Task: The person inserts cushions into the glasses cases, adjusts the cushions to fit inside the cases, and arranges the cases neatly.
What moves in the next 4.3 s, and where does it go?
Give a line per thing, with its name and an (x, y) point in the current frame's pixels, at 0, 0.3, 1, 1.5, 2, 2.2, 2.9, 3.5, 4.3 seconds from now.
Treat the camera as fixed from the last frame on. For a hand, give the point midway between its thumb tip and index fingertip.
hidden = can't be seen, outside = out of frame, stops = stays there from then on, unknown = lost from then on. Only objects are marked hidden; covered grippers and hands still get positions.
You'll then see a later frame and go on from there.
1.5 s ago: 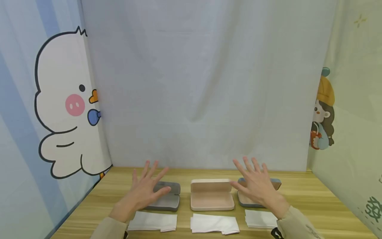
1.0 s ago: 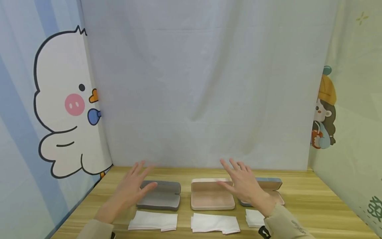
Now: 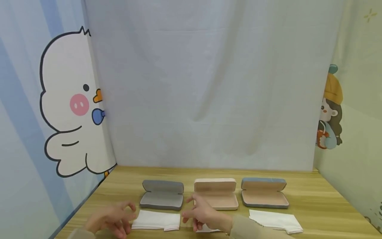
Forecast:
folded white tissue cushion: (156, 220) (157, 220) (157, 220) (158, 219) (159, 201) stops
left hand: (138, 208) (139, 210) (138, 216) (140, 212) (141, 197) (142, 193) (145, 194) (141, 195) (142, 189)
right hand: (182, 202) (177, 212) (176, 217) (175, 214) (174, 199) (175, 195) (177, 197) (179, 196) (175, 194)

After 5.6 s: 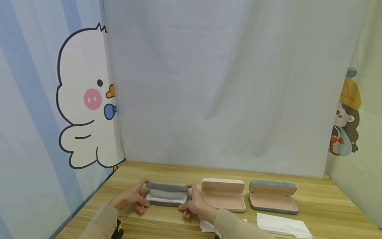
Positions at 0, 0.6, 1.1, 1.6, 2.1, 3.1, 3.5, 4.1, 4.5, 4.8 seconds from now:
folded white tissue cushion: (208, 226) (208, 226) (208, 226) (208, 226) (232, 225) (226, 209) (225, 197) (223, 199) stops
left hand: (151, 190) (151, 189) (170, 186) (197, 210) (203, 216) (204, 204) (205, 195) (201, 198) (201, 194) (201, 191)
right hand: (180, 192) (180, 191) (198, 181) (230, 199) (239, 219) (236, 202) (234, 191) (234, 194) (236, 195) (235, 191)

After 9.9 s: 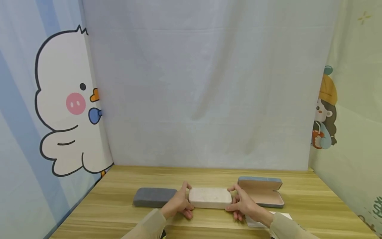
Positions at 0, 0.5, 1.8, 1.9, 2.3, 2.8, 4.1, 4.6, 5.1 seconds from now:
folded white tissue cushion: (258, 223) (258, 223) (269, 219) (270, 219) (267, 205) (262, 193) (262, 196) (265, 196) (265, 196)
left hand: (191, 194) (191, 191) (247, 217) (247, 217) (245, 202) (241, 190) (235, 187) (237, 189) (242, 190)
right hand: (222, 194) (229, 189) (280, 217) (280, 217) (276, 202) (269, 190) (270, 189) (274, 187) (277, 187)

